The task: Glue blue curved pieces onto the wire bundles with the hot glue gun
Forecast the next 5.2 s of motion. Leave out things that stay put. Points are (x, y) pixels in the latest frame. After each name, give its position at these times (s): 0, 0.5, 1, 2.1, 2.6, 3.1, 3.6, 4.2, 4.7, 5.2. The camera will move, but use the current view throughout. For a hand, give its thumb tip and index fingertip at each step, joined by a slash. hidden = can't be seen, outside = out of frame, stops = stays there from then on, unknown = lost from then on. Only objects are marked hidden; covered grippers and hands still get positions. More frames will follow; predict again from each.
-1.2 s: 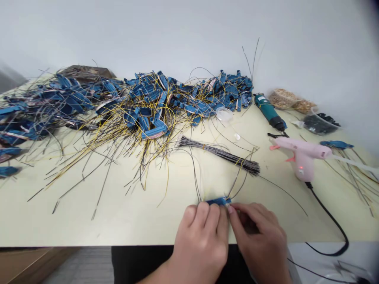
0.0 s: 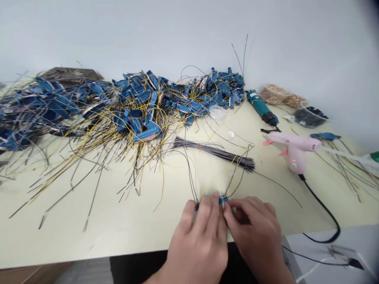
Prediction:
left hand: (227, 229)/(226, 205) (221, 235)/(224, 208) (218, 236)/(224, 206) (216, 238)/(222, 209) (215, 241)/(223, 213) (216, 240)/(220, 214) (216, 237)/(223, 208) (217, 239)/(224, 210) stops

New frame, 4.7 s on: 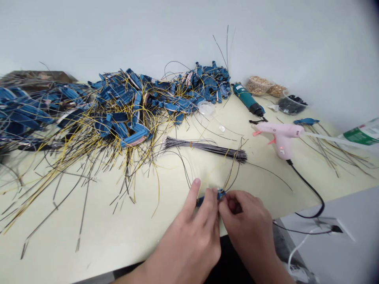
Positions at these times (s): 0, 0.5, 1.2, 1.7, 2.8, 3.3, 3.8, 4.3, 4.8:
left hand: (218, 234)/(222, 204) (219, 235)/(221, 206) (217, 234)/(222, 204) (219, 235)/(223, 203) (221, 235)/(223, 205) (222, 231)/(220, 204) (222, 225)/(220, 202) (221, 221)/(220, 206) (218, 200)/(217, 196)
right hand: (227, 198)/(226, 206) (226, 198)/(226, 207) (228, 201)/(226, 206) (228, 199)/(225, 204) (229, 199)/(227, 203) (306, 199)/(308, 191) (279, 143)/(282, 144) (273, 143)/(274, 148) (272, 145)/(274, 149)

